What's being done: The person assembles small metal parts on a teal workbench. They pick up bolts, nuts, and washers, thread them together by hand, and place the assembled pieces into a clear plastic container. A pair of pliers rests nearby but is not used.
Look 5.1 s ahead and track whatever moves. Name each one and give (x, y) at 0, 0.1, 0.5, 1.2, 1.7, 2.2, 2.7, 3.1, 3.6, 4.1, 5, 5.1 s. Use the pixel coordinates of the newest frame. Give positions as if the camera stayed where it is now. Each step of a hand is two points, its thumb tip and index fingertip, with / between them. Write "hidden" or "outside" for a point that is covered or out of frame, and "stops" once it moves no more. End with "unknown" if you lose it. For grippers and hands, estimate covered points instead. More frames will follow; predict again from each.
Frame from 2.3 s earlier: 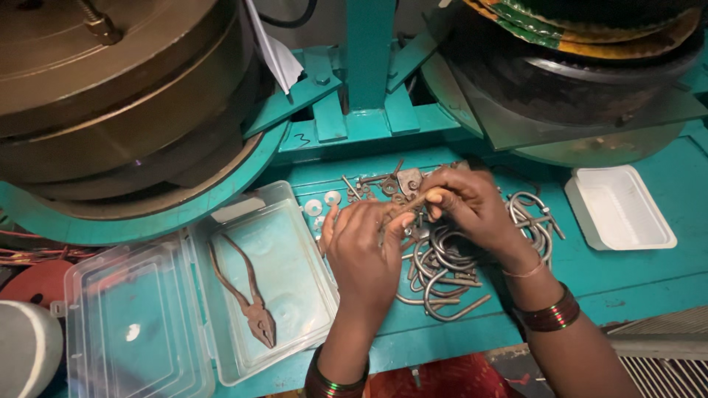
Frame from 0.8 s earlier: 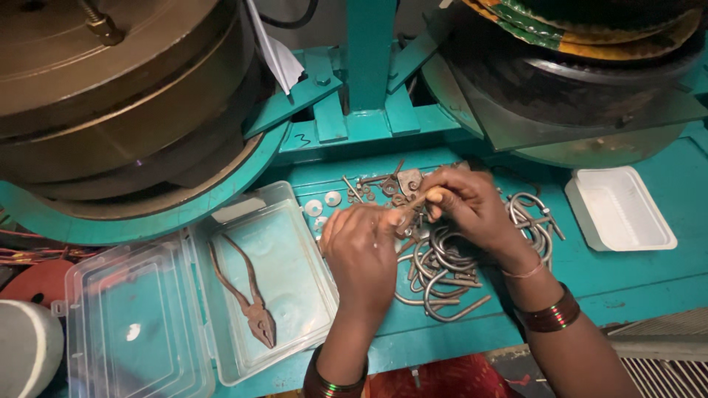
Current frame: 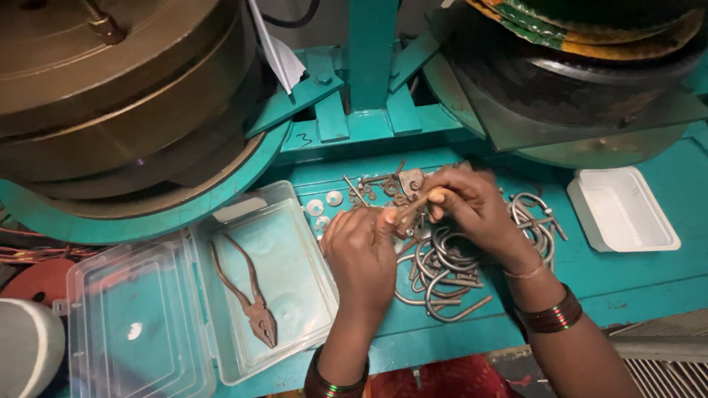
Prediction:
left hand: (395, 207)/(391, 221) (400, 212)/(387, 201) (399, 210)/(380, 205) (390, 207)/(380, 199) (417, 221)/(387, 204) (403, 210)/(393, 218) (390, 205)/(387, 206) (394, 209)/(387, 205) (407, 214)/(393, 207) (402, 216)/(388, 210) (389, 208)/(382, 204) (385, 205)/(382, 201)
right hand: (431, 192)/(423, 198) (432, 189)/(425, 195) (432, 191)/(423, 194) (430, 192)/(422, 198) (432, 187)/(425, 194) (432, 190)/(423, 193) (434, 189)/(426, 195) (434, 187)/(426, 191) (439, 184)/(429, 184) (438, 185)/(429, 188) (427, 194)/(422, 196) (421, 200)/(420, 197)

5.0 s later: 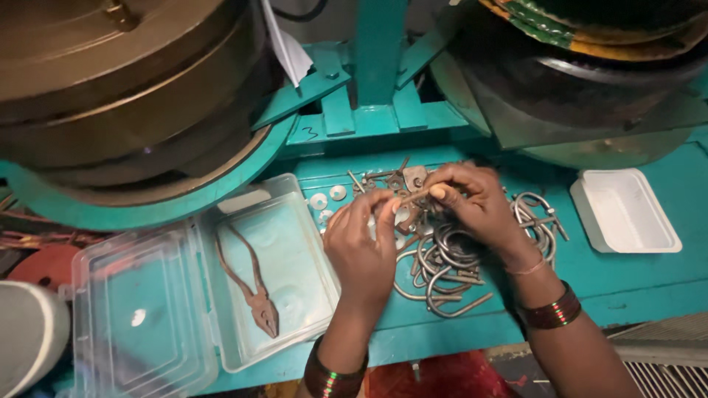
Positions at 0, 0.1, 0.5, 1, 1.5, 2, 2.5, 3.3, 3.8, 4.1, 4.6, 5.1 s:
long rusty bolt with nut: (414, 197) (408, 196) (362, 219) (254, 224) (251, 222) stops
thin dark bolt: (381, 174) (381, 174) (381, 174) (381, 174) (381, 174) (381, 174) (381, 174) (354, 175) hidden hidden hidden (235, 217)
left hand: (394, 203)/(387, 199) (390, 199)/(387, 196) (347, 234)/(335, 215) (253, 278)/(236, 271) (262, 281)/(246, 274) (238, 302)/(246, 271) (239, 308)/(243, 274) (265, 295)/(257, 275) stops
right hand: (432, 190)/(427, 192) (426, 195)/(425, 192) (365, 228)/(364, 218) (265, 223)/(262, 215) (265, 226)/(263, 222) (387, 170)/(382, 164) (420, 177)/(417, 170) (362, 177)/(354, 167) (251, 224)/(249, 218) (259, 218)/(256, 214) (264, 221)/(266, 221) (347, 200)/(327, 188)

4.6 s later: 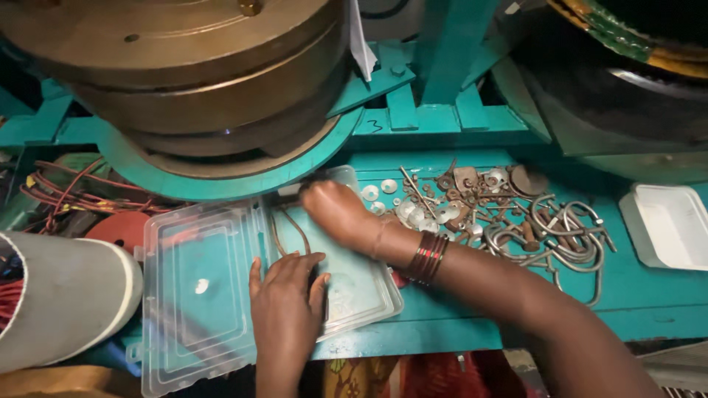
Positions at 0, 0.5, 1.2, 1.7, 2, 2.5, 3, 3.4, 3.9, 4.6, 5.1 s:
short rusty screw: (452, 166) (452, 166) (407, 181) (371, 193) hidden hidden hidden hidden hidden hidden hidden
slim silver bolt: hidden hidden hidden hidden hidden hidden hidden (350, 160) (296, 204) (303, 196) (303, 196)
left hand: (325, 276)/(317, 257) (323, 277)/(315, 258) (325, 276)/(317, 257) (325, 278)/(317, 258) (327, 274)/(319, 256) (323, 276)/(316, 258) (324, 272)/(319, 254) (316, 267)/(309, 252) (313, 271)/(304, 252) stops
right hand: (317, 205)/(318, 205) (408, 192)/(389, 179) (454, 172)/(449, 167) (380, 194)/(372, 186) (331, 203)/(325, 195) (374, 176)/(370, 171) (418, 183)/(431, 182) (368, 179)/(365, 171) (312, 209)/(309, 202) (413, 187)/(409, 176) (470, 234)/(458, 223)

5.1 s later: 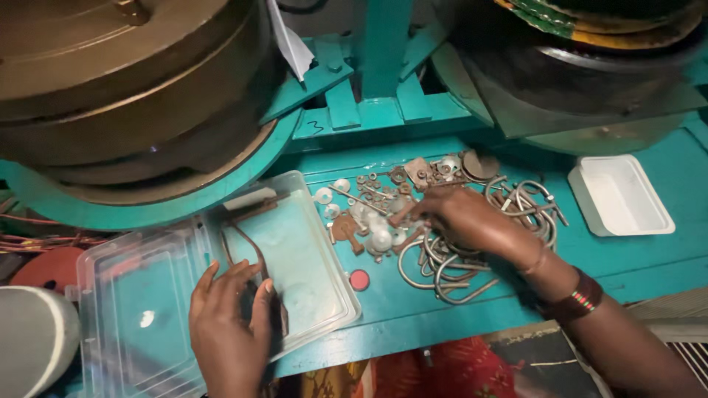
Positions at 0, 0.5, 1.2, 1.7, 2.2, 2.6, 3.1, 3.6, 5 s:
long brownish steel bolt: (440, 186) (437, 189) (311, 209) (294, 206) (281, 204) stops
round metal disc with center stud: (480, 164) (480, 164) (480, 164) (480, 164) (480, 164) (480, 164) (480, 164) (480, 164) (301, 283)
squarish metal plate with hole: (418, 171) (418, 171) (418, 171) (418, 171) (418, 171) (418, 171) (414, 185) (409, 201) (405, 202)
left hand: (266, 286)/(254, 270) (269, 284)/(256, 270) (268, 285)/(257, 271) (271, 286)/(260, 272) (270, 285)/(259, 272) (270, 284)/(259, 272) (271, 283)/(261, 272) (271, 283)/(260, 271) (224, 295)/(228, 269)
right hand: (426, 226)/(414, 216) (449, 187)/(446, 177) (335, 214)/(326, 204) (275, 214)/(277, 211) (344, 208)/(336, 198) (429, 170)/(416, 156) (429, 180)/(430, 171) (423, 201)/(424, 196) (298, 278)/(289, 281)

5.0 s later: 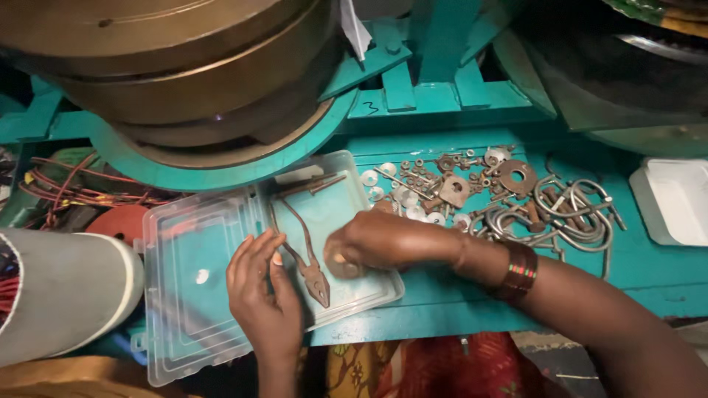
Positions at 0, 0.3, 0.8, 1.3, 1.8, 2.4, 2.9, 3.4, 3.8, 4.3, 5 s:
round metal disc with center stud: (344, 260) (354, 268) (346, 294) (358, 286) stops
large rusty round washer: (517, 177) (517, 177) (517, 177) (517, 177) (512, 175) (407, 224) (355, 290) stops
squarish metal plate with hole: (455, 189) (455, 189) (455, 189) (455, 189) (455, 189) (455, 189) (455, 189) (455, 189) (451, 194) (389, 219) (327, 268)
left hand: (275, 260)/(280, 237) (273, 257)/(279, 236) (276, 258)/(282, 239) (286, 255)/(288, 242) (287, 255)/(289, 242) (302, 256)/(298, 246) (303, 258)/(301, 249) (303, 257)/(302, 249) (305, 256)/(302, 248) (299, 257)/(298, 248) (291, 259)/(294, 245)
right hand: (342, 254)/(332, 256) (354, 253)/(339, 252) (341, 275)/(326, 272) (392, 232)/(368, 225) (511, 191)/(517, 159) (415, 221)/(409, 207) (363, 274)/(342, 269) (373, 275)/(345, 263) (457, 204)/(447, 176) (397, 247)/(383, 205) (338, 263)/(327, 252)

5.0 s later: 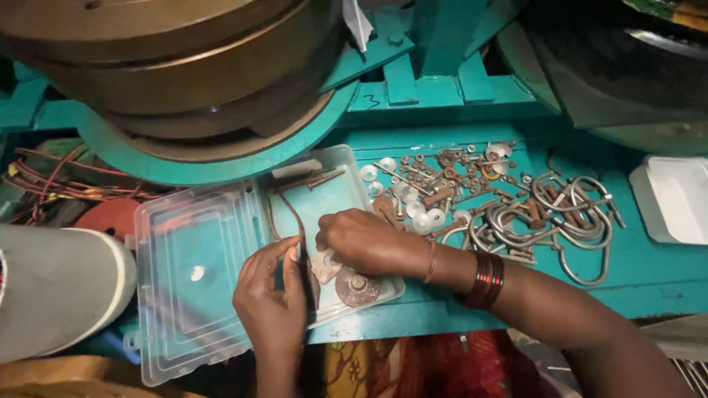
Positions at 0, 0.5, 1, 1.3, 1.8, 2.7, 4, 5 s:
bunch of steel hook bolts: (539, 224) (539, 224) (539, 224) (539, 224) (556, 229) (580, 220) (565, 229) (565, 229)
white plastic washer: (498, 151) (498, 151) (498, 151) (498, 151) (498, 151) (498, 151) (527, 160) hidden
left hand: (291, 256)/(293, 241) (293, 254)/(294, 242) (296, 253)/(294, 243) (291, 251)/(292, 241) (402, 270)/(401, 261) (518, 292)/(526, 250) (506, 254)/(496, 229) (487, 255)/(477, 229)
right hand: (337, 259)/(325, 248) (363, 241)/(344, 225) (439, 230)/(425, 215) (456, 217)/(446, 211) (509, 244)/(499, 215) (549, 235)/(545, 220) (528, 155)/(525, 152) (504, 180)/(498, 168)

